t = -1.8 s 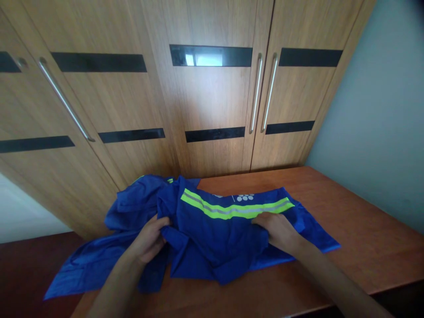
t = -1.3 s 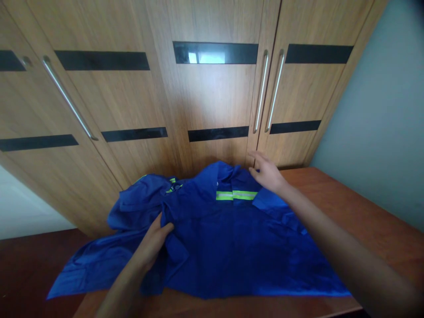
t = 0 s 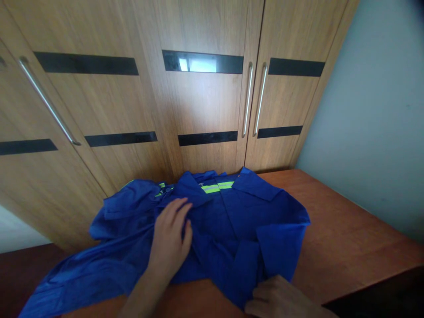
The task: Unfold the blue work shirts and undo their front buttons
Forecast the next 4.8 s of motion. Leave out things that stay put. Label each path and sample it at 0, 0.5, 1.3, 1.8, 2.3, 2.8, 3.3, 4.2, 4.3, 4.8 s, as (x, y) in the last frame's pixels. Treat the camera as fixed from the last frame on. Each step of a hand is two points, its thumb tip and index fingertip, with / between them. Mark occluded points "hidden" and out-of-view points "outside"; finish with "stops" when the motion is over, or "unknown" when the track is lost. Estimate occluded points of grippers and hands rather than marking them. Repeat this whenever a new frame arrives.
left hand: (189, 223)/(194, 204) (216, 260)/(227, 253) (218, 236)/(216, 247) (214, 228)/(214, 241) (211, 228)/(216, 228) (227, 254)/(231, 247) (226, 252)/(227, 261) (227, 259)/(226, 274) (228, 262)/(226, 276) (221, 257)/(219, 271)
right hand: outside (248, 237)/(247, 235) (222, 291)/(219, 264) (227, 268)/(217, 248) (225, 259)/(213, 249) (239, 242)/(236, 243) (232, 258)/(225, 258) (235, 252)/(230, 255) (235, 250)/(230, 256) (234, 254)/(232, 261)

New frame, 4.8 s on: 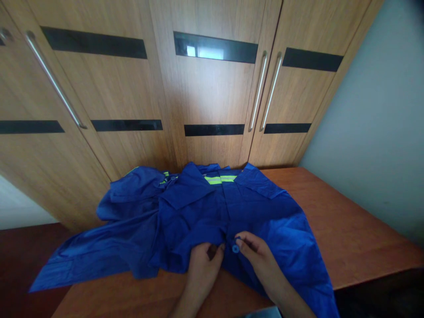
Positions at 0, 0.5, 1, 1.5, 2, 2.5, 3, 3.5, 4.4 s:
left hand: (223, 244)/(220, 256) (219, 253)/(213, 268) (235, 297)/(237, 312) (232, 240)/(235, 238) (235, 246)/(236, 250) (228, 238)/(239, 236) (232, 254)/(245, 247) (233, 242)/(236, 247) (227, 247)/(243, 243)
right hand: (236, 241)/(234, 247) (263, 220)/(261, 220) (241, 246)/(231, 223) (252, 236)/(239, 221) (244, 223)/(240, 226) (250, 237)/(242, 231) (245, 226)/(239, 224) (242, 232)/(237, 229) (241, 233)/(236, 228)

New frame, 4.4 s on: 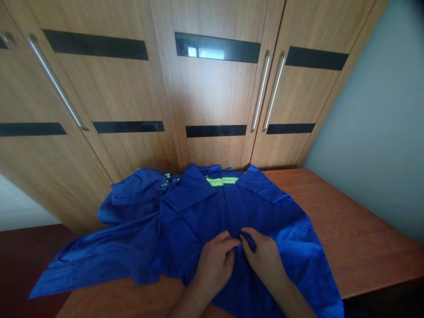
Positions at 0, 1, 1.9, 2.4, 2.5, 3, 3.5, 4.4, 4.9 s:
blue work shirt with reflective stripe: (238, 237) (239, 238) (240, 242) (241, 242) stops
left hand: (230, 252)/(247, 249) (240, 250)/(242, 262) (229, 227)/(238, 230) (225, 229)/(236, 231) (227, 230)/(235, 233) (228, 231)/(234, 237) (235, 228)/(235, 212) (226, 224)/(237, 221) (221, 221)/(226, 223)
right hand: (245, 237)/(240, 232) (245, 229)/(240, 226) (241, 221)/(236, 217) (268, 202)/(264, 199) (268, 205)/(263, 201) (240, 220)/(237, 218) (239, 221)/(235, 221) (249, 213)/(245, 209) (249, 209)/(243, 198)

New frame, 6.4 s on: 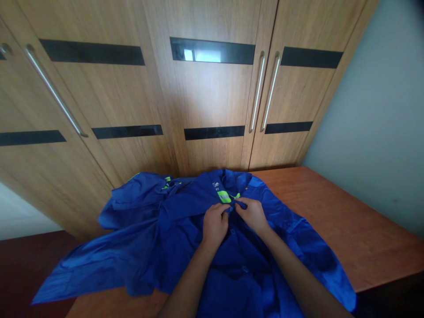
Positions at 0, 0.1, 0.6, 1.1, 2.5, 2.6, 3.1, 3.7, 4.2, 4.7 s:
blue work shirt with reflective stripe: (242, 247) (240, 247) (240, 244) (238, 241) (239, 246) (238, 246) (238, 246) (238, 245) (233, 255) (232, 255)
left hand: (225, 212)/(234, 207) (223, 211)/(231, 205) (206, 206)/(214, 200) (202, 205)/(206, 194) (214, 204)/(220, 199) (213, 204)/(219, 199) (212, 203)/(218, 198) (162, 214)/(165, 202) (230, 286)/(218, 225) (206, 214)/(205, 198)
right hand: (237, 204)/(232, 202) (241, 201)/(236, 198) (254, 193)/(248, 184) (230, 191)/(226, 190) (220, 203)/(216, 202) (220, 203)/(216, 202) (229, 192)/(226, 190) (282, 197)/(287, 186) (235, 221)/(231, 210) (244, 207)/(233, 200)

